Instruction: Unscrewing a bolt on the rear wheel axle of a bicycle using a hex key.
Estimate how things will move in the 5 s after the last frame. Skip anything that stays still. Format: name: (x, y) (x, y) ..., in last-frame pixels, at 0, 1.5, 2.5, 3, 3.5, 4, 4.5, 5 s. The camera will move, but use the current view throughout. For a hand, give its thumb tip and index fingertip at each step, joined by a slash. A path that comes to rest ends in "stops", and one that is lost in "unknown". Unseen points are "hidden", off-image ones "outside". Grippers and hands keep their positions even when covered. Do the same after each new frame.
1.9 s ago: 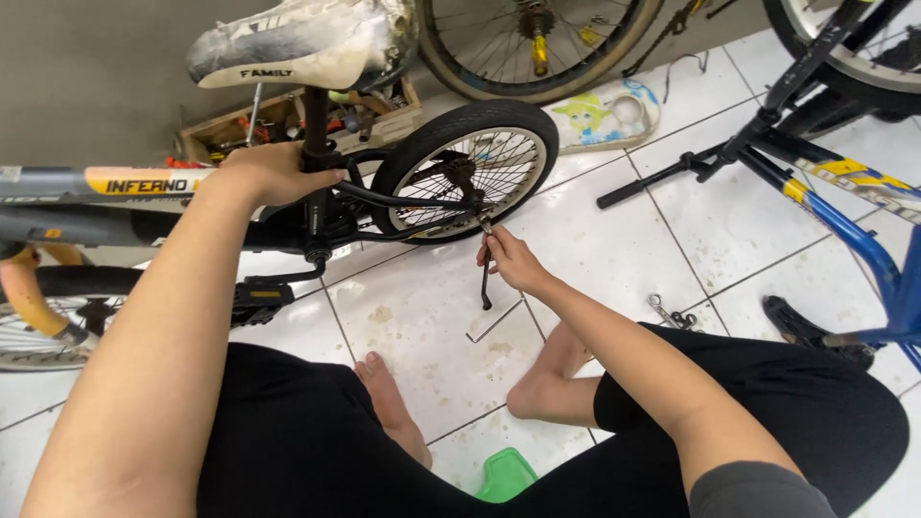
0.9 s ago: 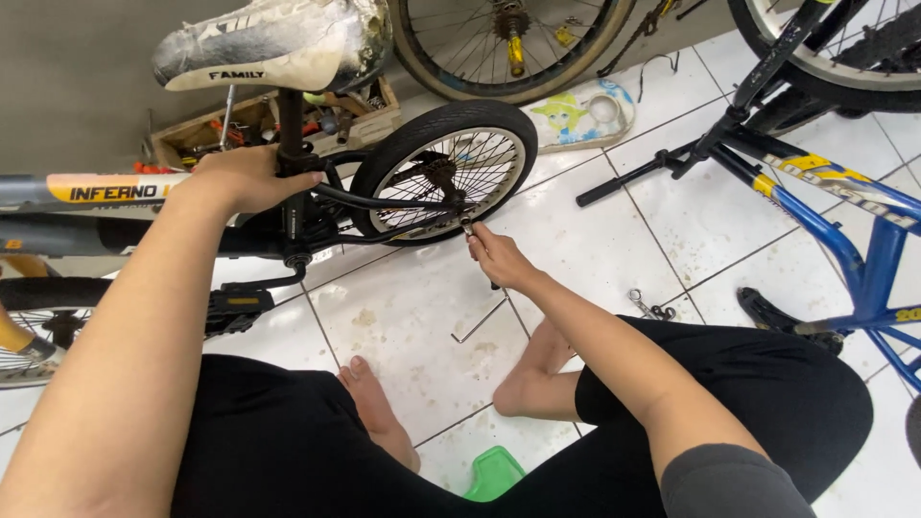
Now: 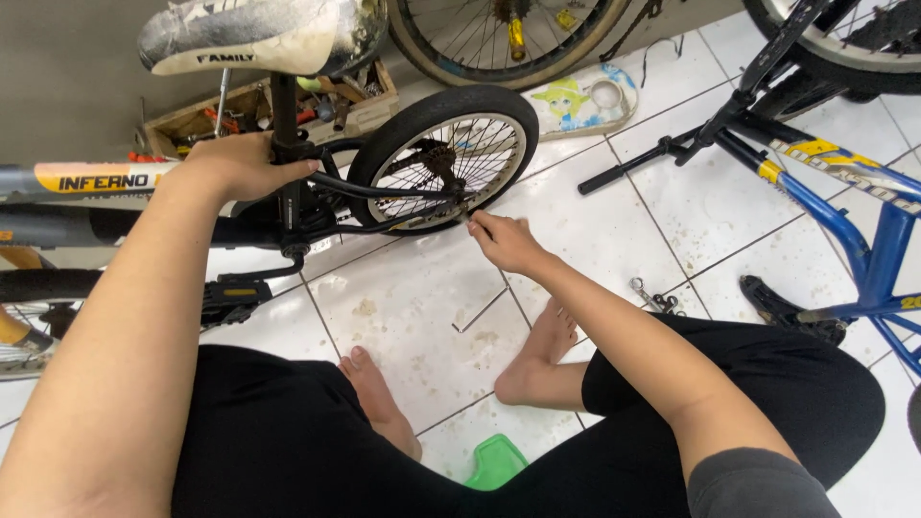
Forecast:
dark offset ring wrench: (497, 224) (530, 167) (442, 258) (426, 257) (426, 255) (453, 250) (461, 253) (530, 192)
right hand: (473, 225)/(474, 238) (479, 207)/(488, 202) (472, 224)/(458, 228) (466, 223)/(453, 222) (463, 220)/(451, 219) (467, 218)/(456, 220) (472, 221)/(460, 223) (476, 209)/(478, 208)

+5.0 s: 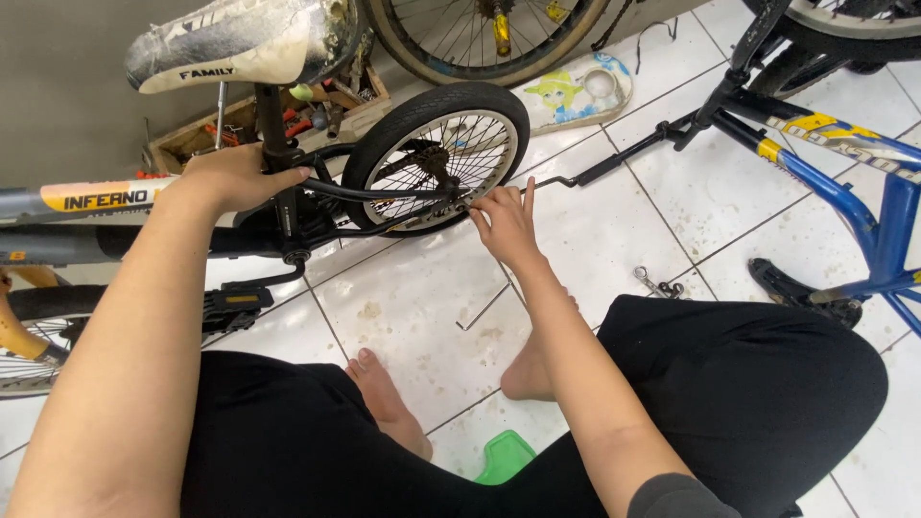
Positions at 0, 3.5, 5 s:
dark offset ring wrench: (524, 191) (424, 256) (459, 248)
right hand: (471, 211)/(473, 209) (469, 228)/(457, 230) (472, 224)/(460, 233)

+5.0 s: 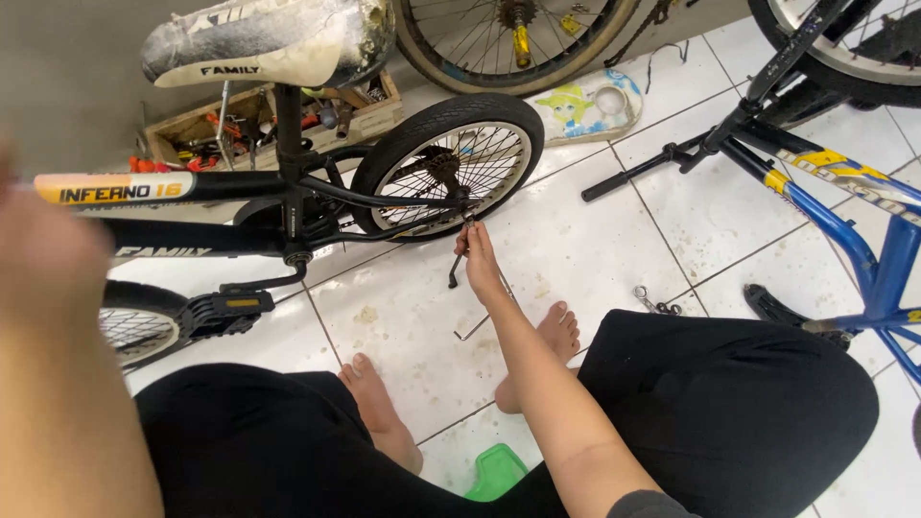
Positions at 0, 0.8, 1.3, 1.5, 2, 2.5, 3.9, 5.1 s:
dark offset ring wrench: (460, 252) (458, 253) (481, 245) (509, 227) (529, 191) (520, 166) (463, 273) (471, 251)
left hand: (26, 125)/(63, 123) (329, 180)/(272, 170) (319, 172)/(265, 183) (317, 174)/(266, 188) (320, 169)/(274, 175) (319, 171)/(275, 176) (317, 170)/(270, 167) (319, 172)/(266, 171)
right hand: (475, 228)/(461, 237) (475, 226)/(457, 247) (477, 225)/(472, 246) (476, 224)/(490, 236) (475, 221)/(502, 218) (479, 216)/(494, 201) (484, 231)/(467, 252) (470, 228)/(459, 249)

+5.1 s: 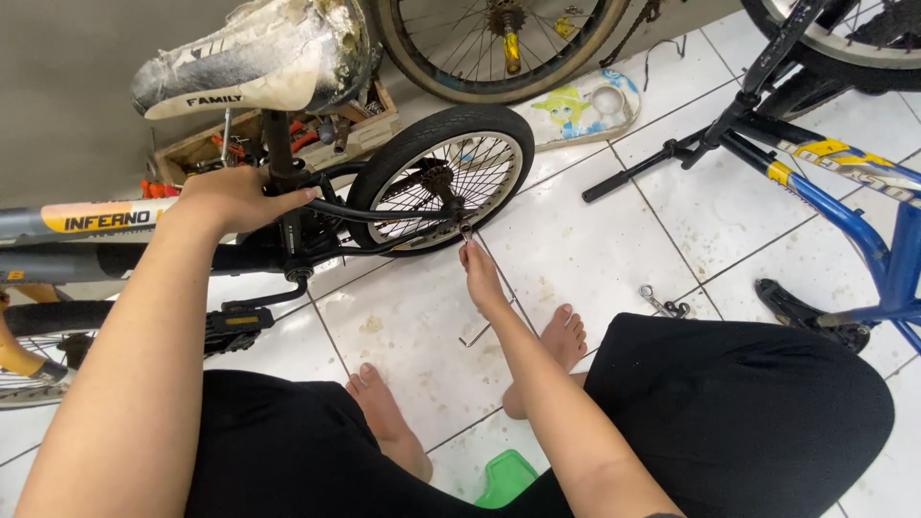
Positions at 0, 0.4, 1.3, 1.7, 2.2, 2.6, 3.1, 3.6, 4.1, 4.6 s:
dark offset ring wrench: (473, 262) (521, 237) (447, 286) (443, 282) (450, 276) (472, 263) (529, 217) (466, 280) (442, 281) (481, 256)
right hand: (472, 239)/(462, 261) (476, 241)/(482, 245) (477, 240)/(459, 256) (467, 244)/(455, 256) (464, 253)/(454, 260) (474, 251)/(459, 261) (488, 224)/(491, 238) (482, 247)/(473, 260) (463, 247)/(461, 259) (482, 235)/(469, 255)

